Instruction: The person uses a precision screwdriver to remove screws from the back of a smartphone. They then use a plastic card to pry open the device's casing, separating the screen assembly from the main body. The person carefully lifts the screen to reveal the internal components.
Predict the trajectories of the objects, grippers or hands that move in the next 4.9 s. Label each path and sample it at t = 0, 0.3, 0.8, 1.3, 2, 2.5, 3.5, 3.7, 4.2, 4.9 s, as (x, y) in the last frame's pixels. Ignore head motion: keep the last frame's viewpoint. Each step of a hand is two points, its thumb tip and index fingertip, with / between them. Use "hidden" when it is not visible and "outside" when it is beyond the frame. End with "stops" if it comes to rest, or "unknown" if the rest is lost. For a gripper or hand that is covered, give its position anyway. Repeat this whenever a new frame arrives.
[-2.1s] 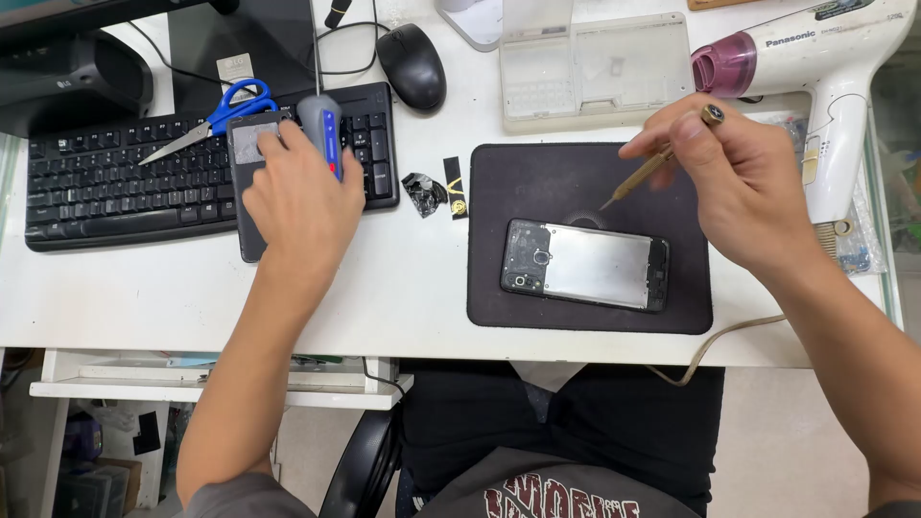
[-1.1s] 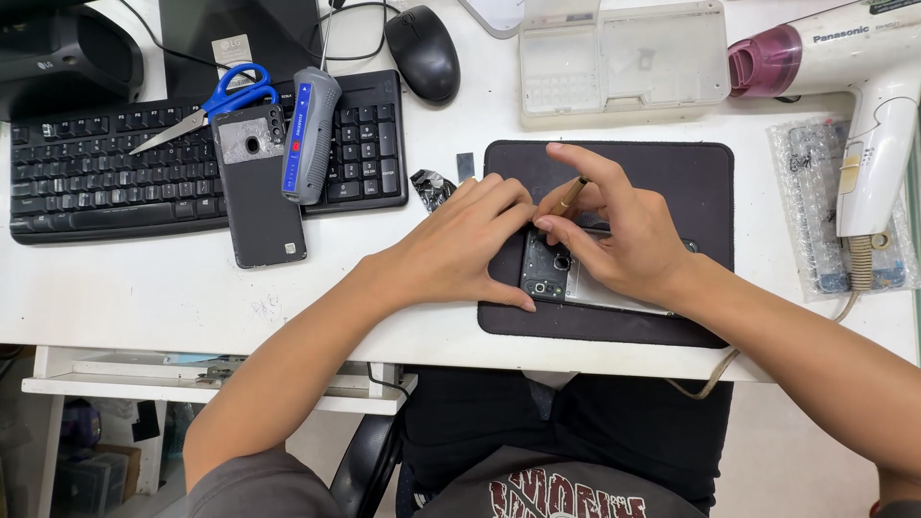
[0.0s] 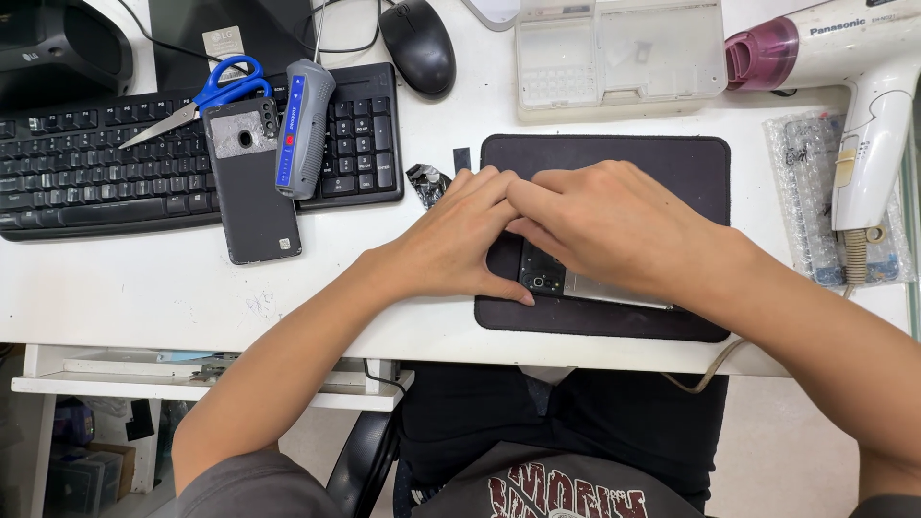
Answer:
gold precision screwdriver: hidden hidden hidden hidden (615, 194) (609, 194) hidden hidden (578, 212) (593, 172)
left hand: (527, 312)/(527, 229) (528, 314)/(528, 227) (527, 312)/(528, 227) (538, 292)/(538, 214) (527, 227)/(524, 219) (528, 236)/(525, 225) (526, 237)/(521, 226) (526, 237)/(521, 226) (528, 227)/(522, 220) (534, 229)/(533, 218)
right hand: (523, 236)/(541, 213) (531, 229)/(548, 207) (543, 238)/(527, 206) (548, 240)/(523, 182) (603, 209)/(587, 145) (597, 209)/(579, 150) (575, 227)/(541, 217) (566, 226)/(543, 197) (595, 221)/(534, 176) (585, 190)/(577, 119)

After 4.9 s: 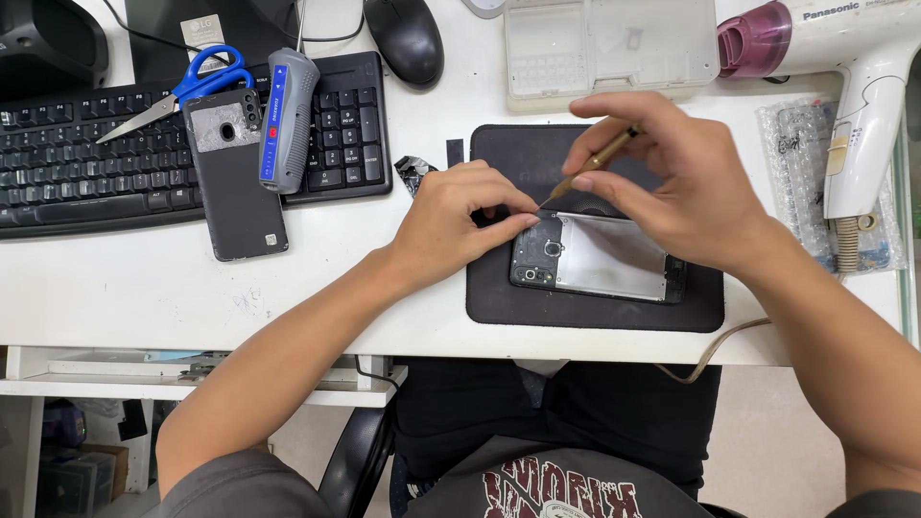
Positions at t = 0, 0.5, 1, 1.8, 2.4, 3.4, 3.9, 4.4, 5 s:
gold precision screwdriver: (593, 164) (579, 198) (558, 221) hidden hidden (578, 188) (553, 226) (553, 225) (543, 240)
left hand: (532, 221)/(531, 210) (524, 219)/(521, 209) (523, 221)/(518, 215) (517, 225)/(514, 205) (516, 237)/(509, 220) (529, 235)/(521, 227) (524, 232)/(519, 221) stops
right hand: (584, 182)/(576, 108) (567, 210)/(553, 146) (549, 235)/(528, 176) (528, 252)/(510, 204) (538, 271)/(485, 211) (573, 200)/(559, 142) (544, 239)/(528, 187) (543, 239)/(527, 190) (535, 258)/(514, 214)

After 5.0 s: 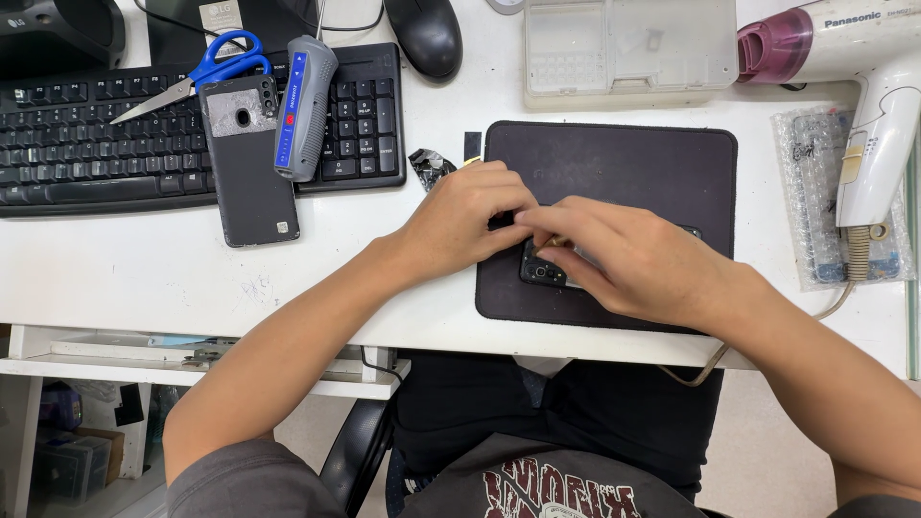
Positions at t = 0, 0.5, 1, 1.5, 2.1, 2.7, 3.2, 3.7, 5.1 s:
gold precision screwdriver: (554, 242) hidden hidden hidden (676, 181) (628, 163) (631, 165) (686, 118) (562, 243)
left hand: (533, 231)/(526, 222) (524, 235)/(522, 222) (530, 234)/(516, 221) (523, 235)/(525, 219) (537, 229)/(529, 224) (554, 210)/(546, 203) (549, 195)/(543, 189) (557, 17)/(561, 6) (505, 291)/(544, 213)
right hand: (545, 260)/(525, 215) (521, 272)/(540, 249) (525, 289)/(507, 246) (535, 283)/(510, 231) (737, 117)/(692, 116) (632, 144)/(627, 130) (636, 147)/(630, 130) (702, 88)/(700, 82) (548, 263)/(541, 206)

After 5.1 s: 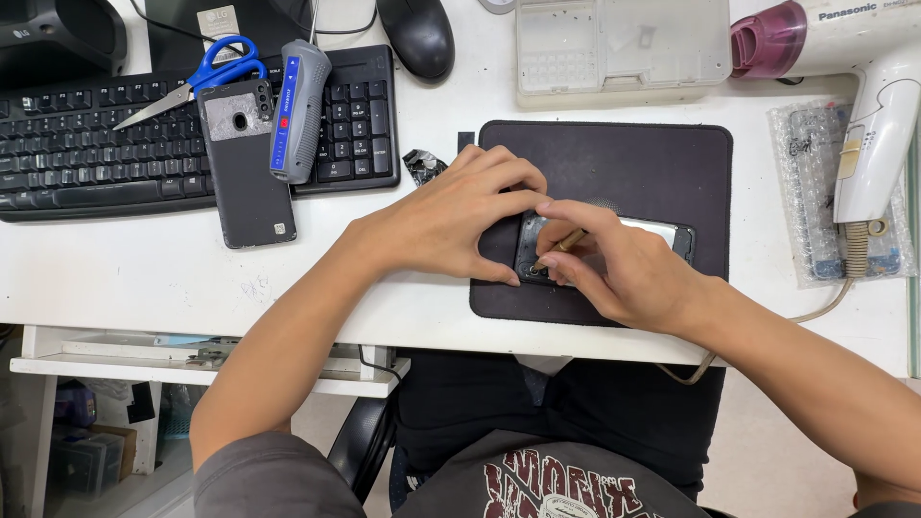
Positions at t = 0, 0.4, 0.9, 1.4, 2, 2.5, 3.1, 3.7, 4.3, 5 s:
gold precision screwdriver: (564, 245) hidden hidden hidden (567, 243) (590, 232) (575, 241) hidden hidden (586, 232)
left hand: (508, 293)/(546, 215) (506, 281)/(546, 211) (509, 286)/(540, 214) (510, 287)/(544, 217) (522, 290)/(541, 234) (528, 234)/(517, 224) (527, 245)/(515, 228) (523, 239)/(516, 227) (526, 229)/(508, 224) (532, 239)/(528, 227)
right hand: (550, 265)/(543, 207) (535, 299)/(547, 280) (529, 295)/(508, 255) (537, 293)/(511, 237) (560, 263)/(540, 208) (575, 249)/(562, 191) (560, 260)/(542, 218) (544, 282)/(509, 257) (552, 270)/(517, 226) (577, 253)/(555, 195)

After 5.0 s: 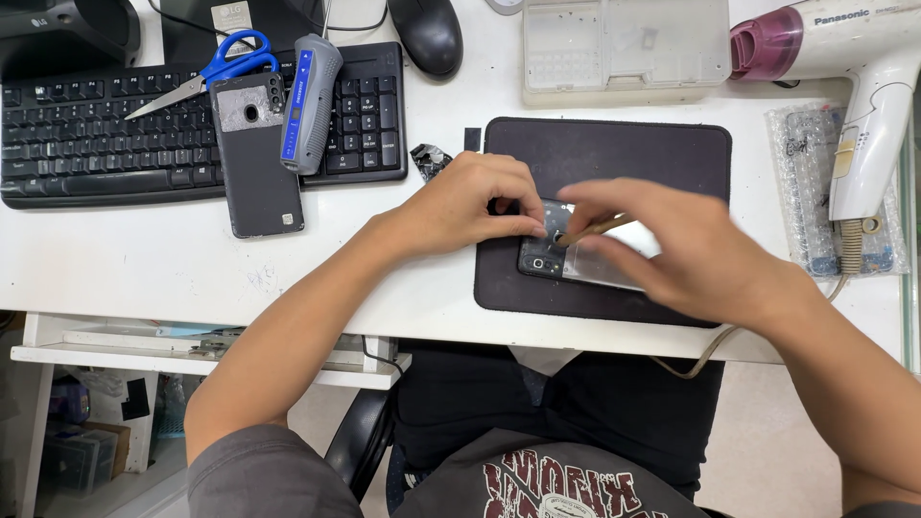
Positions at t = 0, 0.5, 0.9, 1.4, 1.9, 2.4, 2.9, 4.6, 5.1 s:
gold precision screwdriver: (597, 229) (617, 191) (624, 233) (602, 244) (594, 252) (586, 260) (579, 269) (686, 171) (605, 245)
left hand: (541, 236)/(537, 225) (552, 234)/(549, 219) (552, 220)/(539, 211) (552, 213)/(531, 207) (549, 227)/(536, 215) stops
right hand: (587, 250)/(567, 192) (605, 201)/(602, 143) (612, 232)/(607, 178) (584, 259)/(571, 212) (585, 300)/(536, 263) (579, 287)/(532, 234) (578, 288)/(546, 227) (665, 180)/(688, 106) (599, 259)/(585, 208)

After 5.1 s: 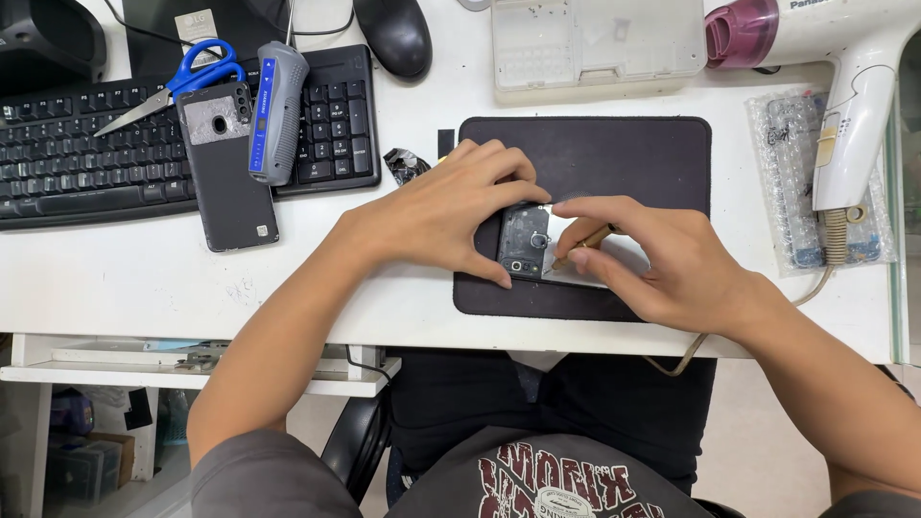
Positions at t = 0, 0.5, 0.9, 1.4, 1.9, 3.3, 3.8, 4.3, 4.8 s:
gold precision screwdriver: (587, 243) (584, 249) (577, 251) (567, 252) (557, 254) hidden hidden hidden (600, 190)
left hand: (500, 296)/(544, 199) (502, 294)/(547, 202) (517, 291)/(546, 198) (520, 290)/(547, 199) (530, 289)/(556, 234) (534, 196)/(511, 197) (529, 209)/(520, 195) (536, 210)/(520, 204) (536, 222)/(536, 212)
right hand: (583, 257)/(565, 206) (575, 267)/(560, 220) (573, 284)/(541, 265) (567, 269)/(521, 227) (562, 270)/(531, 217) (559, 244)/(554, 210) (566, 245)/(527, 202) (569, 240)/(526, 174) (590, 212)/(576, 135)

